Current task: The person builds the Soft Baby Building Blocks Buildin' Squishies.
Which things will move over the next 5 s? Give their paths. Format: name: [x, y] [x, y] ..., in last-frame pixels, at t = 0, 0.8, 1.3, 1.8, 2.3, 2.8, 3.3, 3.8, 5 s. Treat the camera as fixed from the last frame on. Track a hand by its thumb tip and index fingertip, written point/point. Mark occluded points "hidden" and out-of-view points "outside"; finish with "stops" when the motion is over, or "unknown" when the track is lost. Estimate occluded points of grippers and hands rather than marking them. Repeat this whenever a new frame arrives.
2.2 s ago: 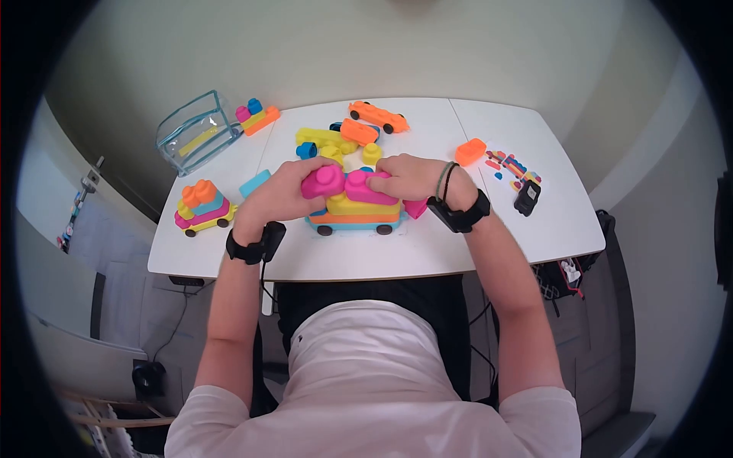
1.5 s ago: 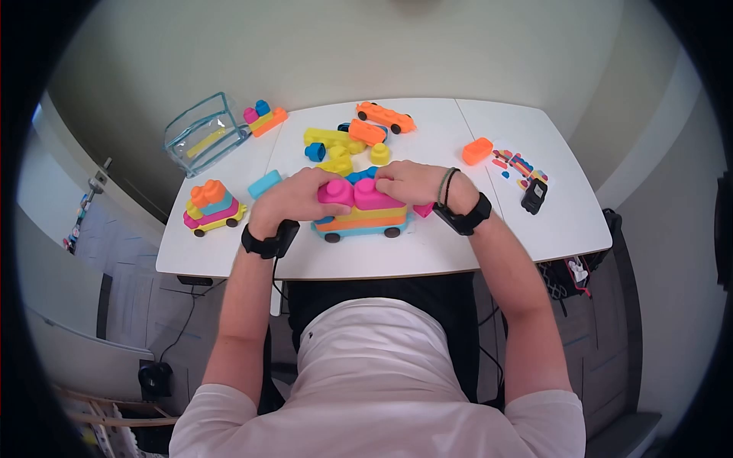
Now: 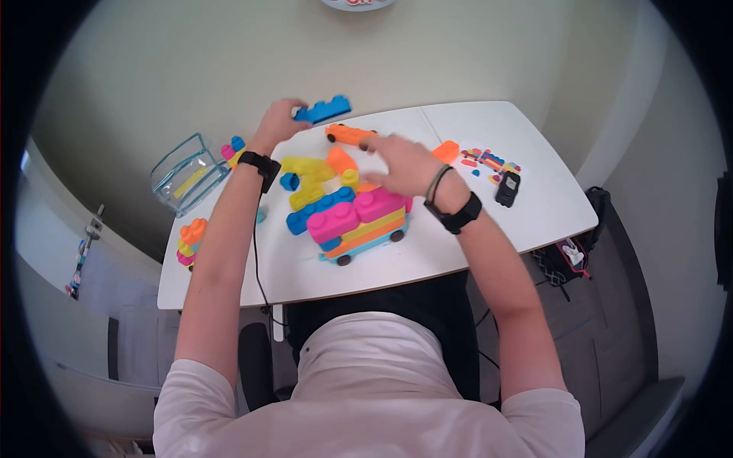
blue three-stud block: [322, 111] [340, 188] [341, 190] [363, 122] [388, 124] [395, 182] stops
blue four-stud block: [317, 208] [317, 208] [317, 208] [317, 208] [316, 208] [299, 189] [316, 134] [326, 206] [342, 197]
small orange one-stud block: hidden hidden hidden [360, 189] [360, 189] [360, 189] [360, 189] hidden [314, 186]
left hand: [308, 124]/[306, 105] [326, 217]/[314, 185] [326, 218]/[315, 187] [293, 164]/[296, 151] [305, 224]/[305, 197] [292, 197]/[293, 166] [296, 152]/[309, 146] [359, 203]/[368, 184] [329, 203]/[319, 173]
right hand: [365, 173]/[362, 141] [375, 188]/[372, 159] [375, 193]/[372, 163] [392, 138]/[402, 109] [402, 146]/[420, 120] [383, 154]/[393, 124] [359, 149]/[349, 107] [361, 198]/[338, 182] [370, 203]/[359, 175]

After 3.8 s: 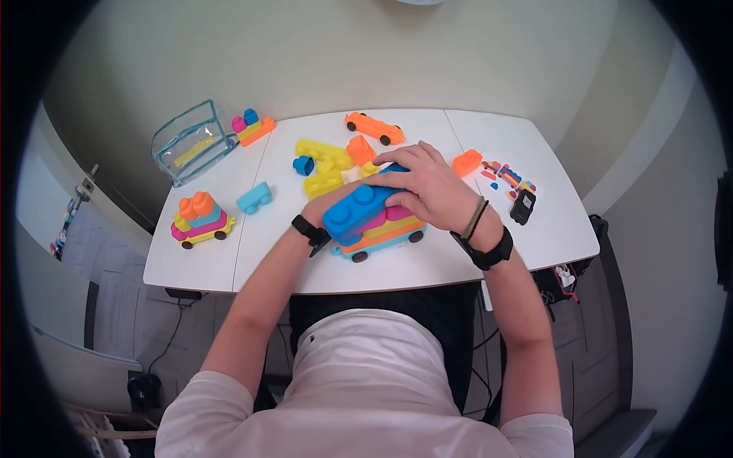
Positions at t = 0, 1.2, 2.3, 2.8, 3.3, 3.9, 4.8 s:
pink two-stud block: [364, 224] [364, 224] [364, 224] [364, 224] [364, 224] [314, 203] [306, 202]
blue four-stud block: [366, 202] [389, 197] [321, 209] [323, 204] [324, 196] [321, 187] [315, 185]
small orange one-stud block: hidden [345, 175] [302, 191] [299, 184] [299, 184] [298, 167] [294, 167]
block wagon with light blue base: [380, 237] [380, 237] [341, 234] [340, 231] [340, 226] [335, 217] [330, 215]
block wagon with yellow base: [202, 221] [202, 221] [202, 221] [202, 221] [202, 221] [202, 221] [251, 216]
light blue two-stud block: [254, 198] [254, 198] hidden hidden [275, 183] hidden hidden
left hand: [385, 201]/[395, 182] [360, 197]/[354, 163] [311, 214]/[310, 184] [305, 193]/[307, 158] [272, 183]/[266, 175] [247, 180]/[239, 154] [263, 201]/[258, 178]
right hand: [394, 197]/[373, 176] [399, 203]/[392, 172] [354, 203]/[339, 177] [359, 199]/[349, 169] [360, 198]/[347, 170] [356, 189]/[344, 163] [352, 189]/[338, 162]

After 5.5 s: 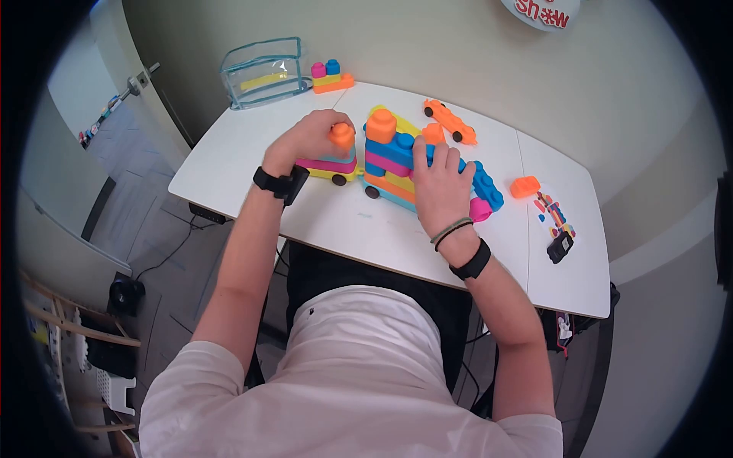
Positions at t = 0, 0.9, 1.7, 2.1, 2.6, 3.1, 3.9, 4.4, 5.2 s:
pink two-stud block: [387, 164] [303, 132] [296, 131] stops
blue four-stud block: [407, 151] [325, 119] stops
small orange one-stud block: [381, 126] [293, 97] [281, 99] stops
block wagon with light blue base: [395, 187] [324, 157] [315, 148] stops
block wagon with yellow base: [329, 160] [246, 151] stops
orange wheeled base: [449, 121] [449, 121] [449, 121] [445, 118] [453, 129] [404, 198] [408, 204] [407, 207] [418, 214]
left hand: [345, 151]/[351, 127] [306, 130]/[290, 94] [287, 99]/[276, 90] [269, 65]/[262, 62] [282, 65]/[277, 65] [342, 107]/[342, 93] [409, 158]/[414, 140] [401, 182]/[422, 160] [388, 202]/[406, 177]
right hand: [428, 170]/[425, 139] [389, 201]/[397, 150] [473, 134]/[479, 127] [456, 138]/[466, 128] [465, 152]/[471, 128] [447, 218]/[421, 183] [441, 223]/[439, 199] [446, 234]/[448, 215] [489, 188]/[498, 181]

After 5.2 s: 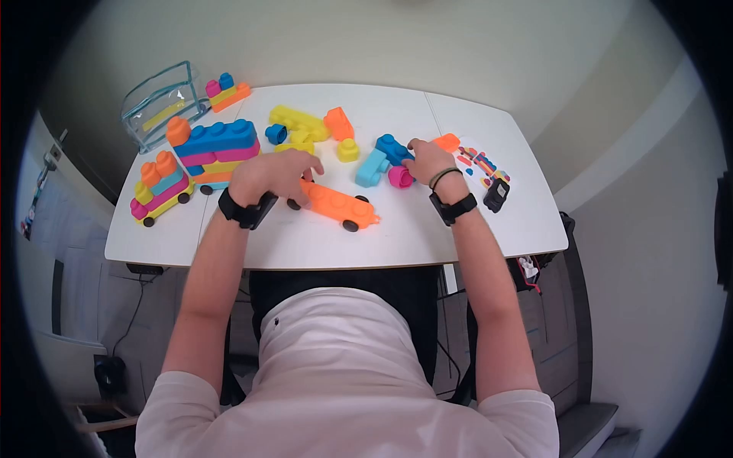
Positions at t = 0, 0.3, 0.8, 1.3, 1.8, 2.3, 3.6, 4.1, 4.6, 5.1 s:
blue three-stud block: [395, 150] [394, 150] [333, 152] [315, 193] [308, 190] [307, 187] [327, 193] [347, 198] stops
orange wheeled base: [336, 206] [339, 209] [327, 213] [327, 213] [322, 215] [325, 212] [333, 211] [357, 217] stops
small blue one-stud block: [276, 134] [276, 134] [276, 134] [276, 134] [276, 134] [276, 134] hidden hidden [307, 140] [289, 144]
left hand: [304, 202]/[316, 171] [304, 204]/[314, 179] [271, 183]/[274, 147] [278, 200]/[279, 164] [289, 204]/[292, 183] [291, 190]/[293, 173] [316, 127]/[299, 105] [318, 137]/[291, 126] [317, 140]/[298, 123] [345, 163]/[357, 142]
right hand: [406, 157]/[414, 148] [401, 160]/[411, 144] [351, 162]/[351, 141] [326, 200]/[329, 177] [319, 201]/[321, 177] [315, 197]/[318, 174] [346, 205]/[346, 181] [364, 193]/[367, 180] [373, 170]/[373, 154] [388, 180]/[372, 164]

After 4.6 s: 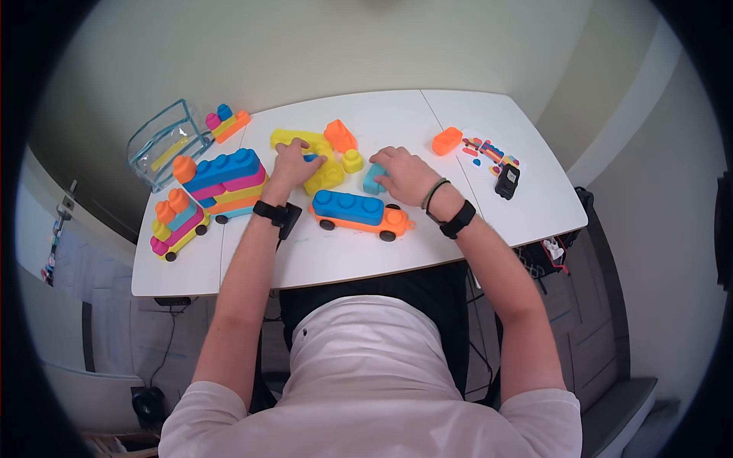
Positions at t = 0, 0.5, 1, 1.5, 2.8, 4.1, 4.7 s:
blue three-stud block: [348, 207] [348, 207] [348, 207] [348, 207] [355, 211] [362, 213] [362, 213]
small yellow one-stud block: [352, 161] [352, 161] [345, 163] [357, 154] [397, 214] [405, 218] [405, 218]
yellow two-stud block: [324, 179] [324, 179] [324, 179] [324, 179] hidden [326, 192] [270, 126]
small blue one-stud block: [309, 158] [290, 166] stops
left hand: [321, 156]/[300, 142] [350, 174]/[358, 151] [338, 166]/[344, 151] [349, 146]/[340, 133] [337, 211]/[349, 195] [318, 199]/[321, 178] [294, 131]/[274, 116]
right hand: [378, 177]/[375, 161] [394, 184]/[377, 171] [400, 172]/[396, 155] [383, 164]/[379, 134] [403, 225]/[399, 198] [416, 172]/[425, 161] [385, 156]/[386, 137]

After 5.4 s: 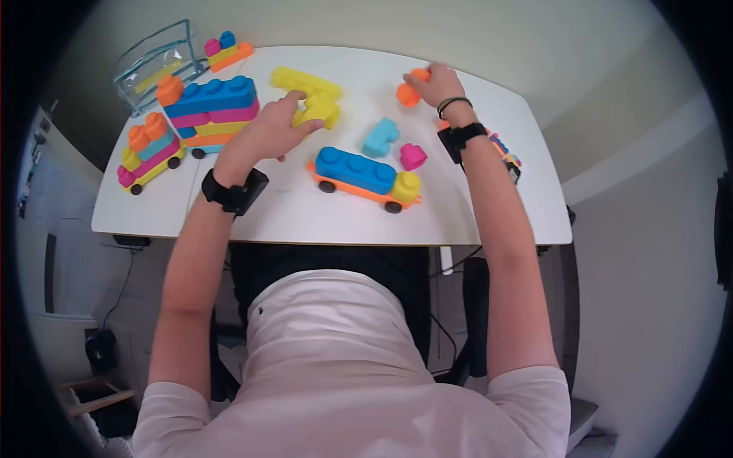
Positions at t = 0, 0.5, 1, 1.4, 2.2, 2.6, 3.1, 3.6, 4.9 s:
yellow two-stud block: [316, 116] [333, 143] stops
orange two-stud block: [412, 88] [441, 97] [360, 99] [340, 144] [354, 156] [352, 156] [355, 156] [354, 155] [343, 156]
orange two-stud block: [443, 124] [429, 101] [407, 70] [410, 160] [400, 168] [401, 167] [400, 169] [400, 169] [388, 166]
left hand: [321, 122]/[303, 98] [338, 123]/[336, 84] [372, 127]/[365, 80] [332, 165]/[346, 130] [350, 169]/[356, 147] [347, 170]/[356, 145] [352, 176]/[354, 144] [355, 177]/[357, 146] [333, 101]/[320, 94]
right hand: [400, 80]/[420, 75] [438, 82]/[456, 91] [441, 42]/[412, 58] [403, 151]/[421, 133] [410, 173]/[433, 158] [414, 170]/[430, 154] [435, 140]/[447, 141] [424, 134]/[446, 131] [377, 138]/[383, 149]

